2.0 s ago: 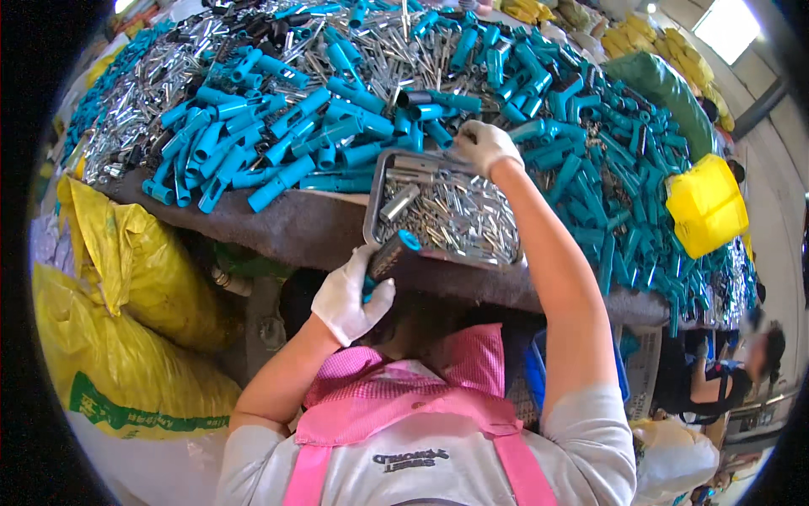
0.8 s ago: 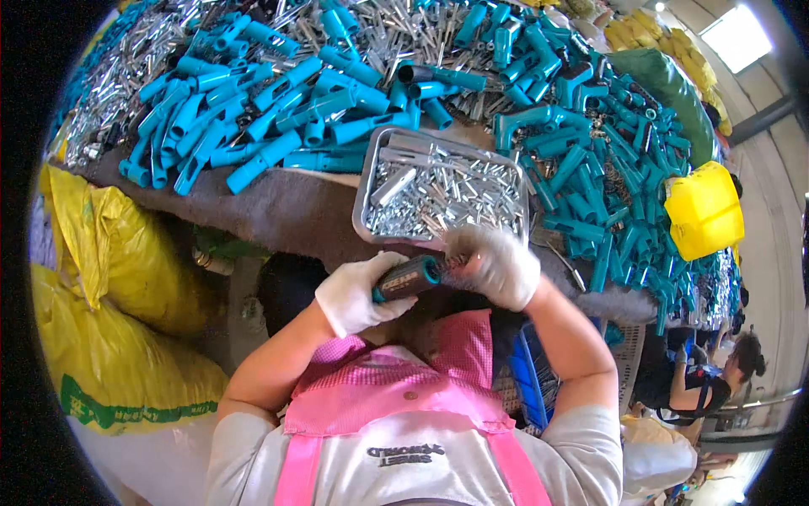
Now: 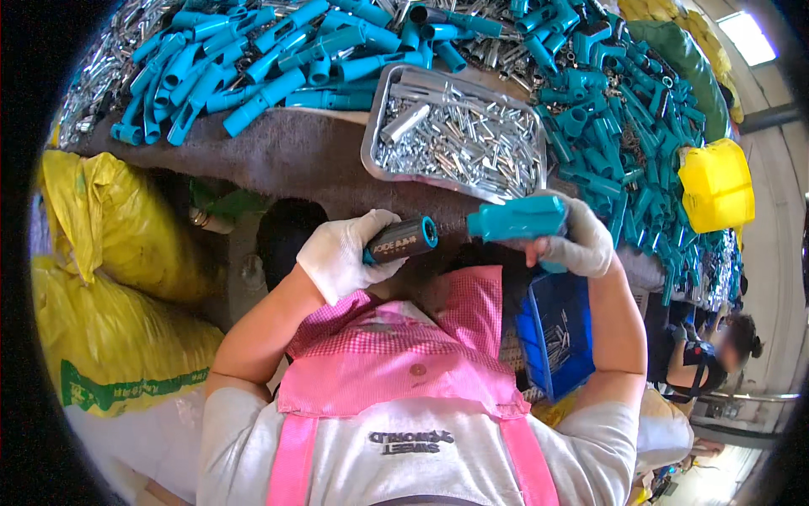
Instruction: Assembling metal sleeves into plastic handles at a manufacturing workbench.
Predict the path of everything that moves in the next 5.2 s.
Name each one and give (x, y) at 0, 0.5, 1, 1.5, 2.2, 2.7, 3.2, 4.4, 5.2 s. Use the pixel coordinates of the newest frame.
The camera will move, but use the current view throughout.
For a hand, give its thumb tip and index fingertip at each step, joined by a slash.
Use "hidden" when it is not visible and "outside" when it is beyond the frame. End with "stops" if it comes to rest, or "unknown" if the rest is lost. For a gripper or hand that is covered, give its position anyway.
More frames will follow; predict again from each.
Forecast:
black and teal handle tube with metal sleeve: (392, 243) (392, 329) (369, 275) (364, 269) (404, 270) (360, 208) (335, 173) (383, 261) (395, 279)
teal angled pistol grip: (528, 220) (465, 307) (463, 251) (450, 230) (508, 269) (462, 283) (366, 283) (340, 315) (283, 283)
threaded metal nozzle fitting: hidden hidden hidden hidden hidden hidden hidden (534, 60) (501, 264)
left hand: (399, 263)/(395, 229) (393, 359)/(409, 341) (383, 294)/(379, 260) (394, 291)/(392, 256) (401, 289)/(404, 253) (362, 192)/(392, 186) (328, 144)/(355, 128) (403, 239)/(414, 238) (421, 289)/(427, 257)
right hand: (536, 245)/(522, 214) (470, 311)/(458, 304) (517, 263)/(494, 217) (555, 237)/(513, 196) (562, 261)/(552, 187) (487, 233)/(434, 275) (536, 95)/(529, 87) (526, 71)/(525, 57) (494, 278)/(492, 255)

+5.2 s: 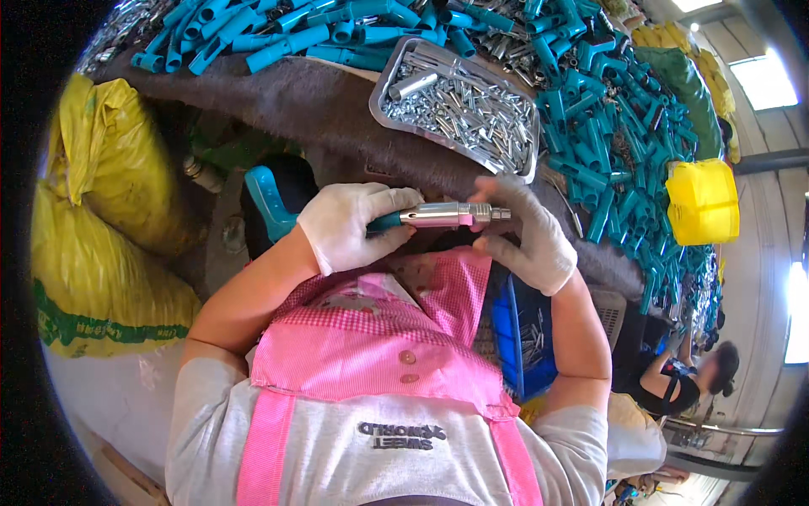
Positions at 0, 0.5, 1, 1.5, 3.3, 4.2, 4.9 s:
black and teal handle tube with metal sleeve: (382, 221) (376, 222) (369, 225) (364, 228) (340, 222) (365, 221) (376, 258)
teal angled pistol grip: (271, 209) (250, 189) (245, 197) (245, 195) (216, 188) (430, 273) (390, 269)
threaded metal nozzle fitting: (488, 214) (468, 231) (451, 230) (440, 238) (411, 229) hidden hidden
left hand: (406, 234)/(416, 203) (386, 237)/(406, 207) (379, 240)/(390, 212) (373, 240)/(384, 218) (357, 239)/(366, 216) (345, 194)/(356, 198) (311, 274)/(318, 281)
right hand: (481, 226)/(480, 205) (460, 243)/(466, 204) (451, 240)/(442, 217) (438, 249)/(436, 214) (414, 240)/(409, 205) (415, 290)/(424, 256) (386, 278)/(394, 256)

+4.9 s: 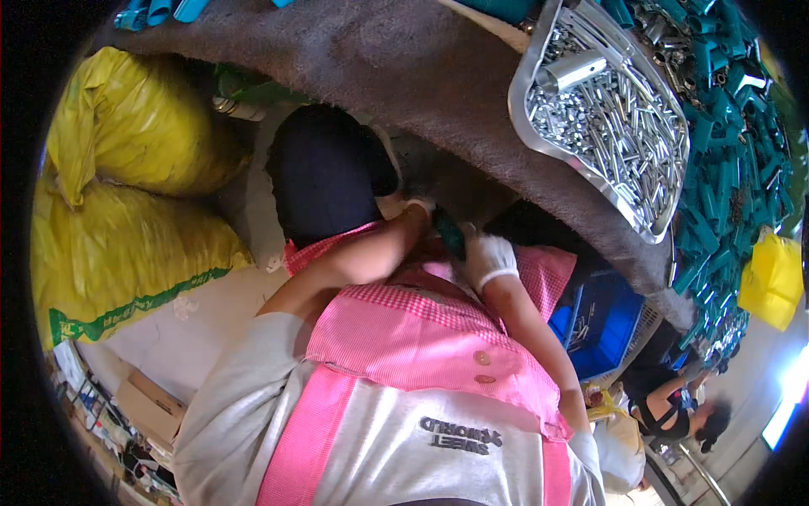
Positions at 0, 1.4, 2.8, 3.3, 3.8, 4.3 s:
black and teal handle tube with metal sleeve: (439, 218) hidden (374, 355) hidden hidden hidden
teal angled pistol grip: (455, 240) hidden (355, 343) hidden hidden hidden
left hand: (362, 231)/(369, 237) (441, 174)/(428, 166) (522, 327)/(530, 319) (516, 324)/(533, 320) (569, 196)/(592, 195) (533, 80)/(552, 48)
right hand: (452, 258)/(463, 231) (425, 227)/(438, 222) (352, 346)/(344, 339) (417, 385)/(422, 378) (653, 274)/(653, 261) (652, 32)/(642, 20)

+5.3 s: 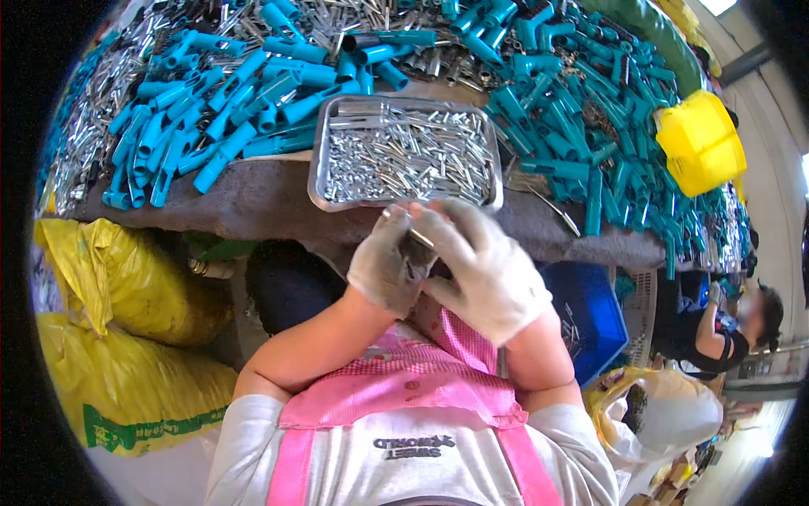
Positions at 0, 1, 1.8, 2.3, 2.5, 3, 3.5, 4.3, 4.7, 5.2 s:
slotted metal sleeve: (415, 253) (487, 300) (458, 298) (466, 305) (440, 305) (410, 302) (422, 313) (426, 302) (409, 293) (369, 274)
thin metal rod with cylindrical end: hidden hidden hidden (543, 301) (526, 289) (503, 289) (486, 297) hidden hidden hidden
left hand: (406, 218)/(420, 207) (488, 291)/(494, 286) (457, 293)/(462, 283) (464, 301)/(478, 292) (440, 299)/(455, 293) (409, 296)/(425, 292) (422, 311)/(443, 303) (422, 297)/(440, 294) (401, 289)/(417, 276) (364, 273)/(376, 253)
right hand: (438, 276)/(422, 209) (529, 286)/(519, 265) (535, 331)/(537, 329) (557, 311)/(553, 304) (553, 297)/(549, 289) (537, 292)/(534, 282) (478, 309)/(473, 297) (466, 294)/(460, 272) (438, 277)/(433, 260) (536, 76)/(541, 67)

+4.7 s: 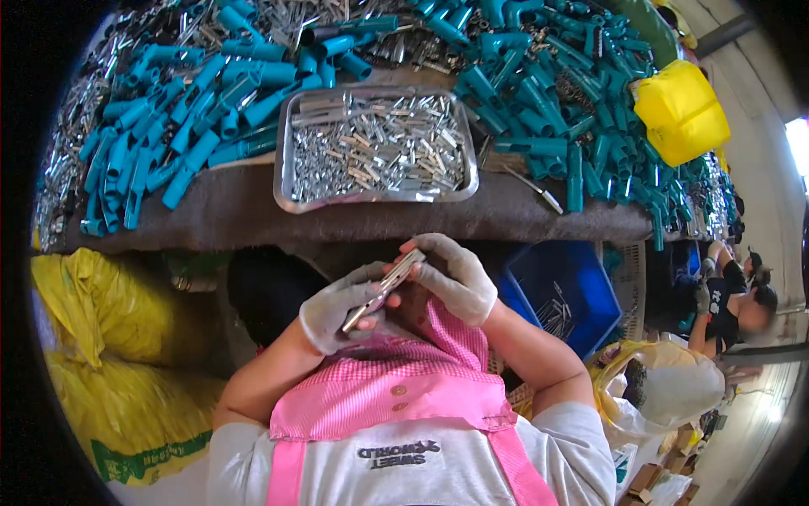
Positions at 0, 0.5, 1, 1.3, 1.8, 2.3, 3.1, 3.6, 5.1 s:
slotted metal sleeve: (386, 288) (342, 274) (331, 264) (340, 263) (350, 266) (341, 270) (354, 265) (354, 270) (388, 280)
left hand: (376, 286)/(392, 269) (336, 274)/(347, 251) (323, 266)/(334, 243) (331, 261)/(344, 244) (341, 267)/(352, 246) (335, 270)/(344, 248) (345, 269)/(356, 246) (346, 265)/(359, 244) (379, 271)/(393, 262)
right hand: (413, 268)/(406, 251) (497, 49)/(502, 40) (532, 79)/(541, 71) (529, 71)/(534, 54) (484, 72)/(493, 58) (569, 81)/(576, 69) (531, 56)/(531, 50) (537, 44)/(538, 36) (478, 248)/(448, 217)

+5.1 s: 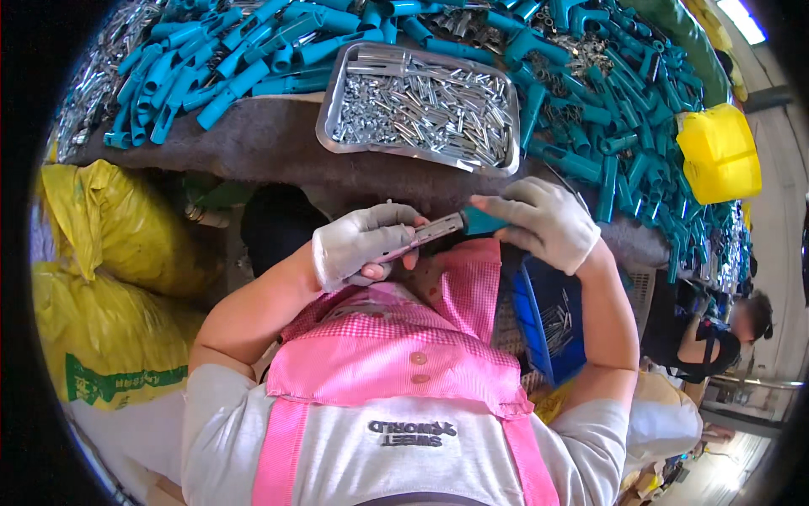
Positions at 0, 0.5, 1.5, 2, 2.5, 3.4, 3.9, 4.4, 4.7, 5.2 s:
slotted metal sleeve: (412, 240) (398, 249) (365, 267) (383, 270) (367, 242) (362, 242) (364, 239) (325, 239) (313, 239) (325, 241)
teal slotted plastic housing: (490, 220) (460, 239) (418, 250) (397, 262) (392, 224) (394, 208) (401, 215) (336, 191) (321, 179) (338, 171)
small metal pin: hidden hidden hidden hidden (483, 149) (395, 214) hidden hidden hidden hidden
left hand: (406, 229)/(421, 225) (392, 248)/(405, 242) (380, 234)/(389, 252) (395, 244)/(403, 253) (372, 225)/(390, 225) (380, 215)/(393, 210) (386, 237)/(396, 210) (316, 201)/(330, 188) (298, 178)/(329, 182) (314, 169)/(343, 174)
right hand: (508, 230)/(487, 192) (469, 260)/(438, 224) (435, 220)/(431, 238) (419, 218)/(407, 230) (486, 157)/(488, 149) (406, 222)/(402, 210) (410, 218)/(413, 199) (388, 144)/(388, 133) (392, 107)/(393, 99) (350, 182)/(356, 174)

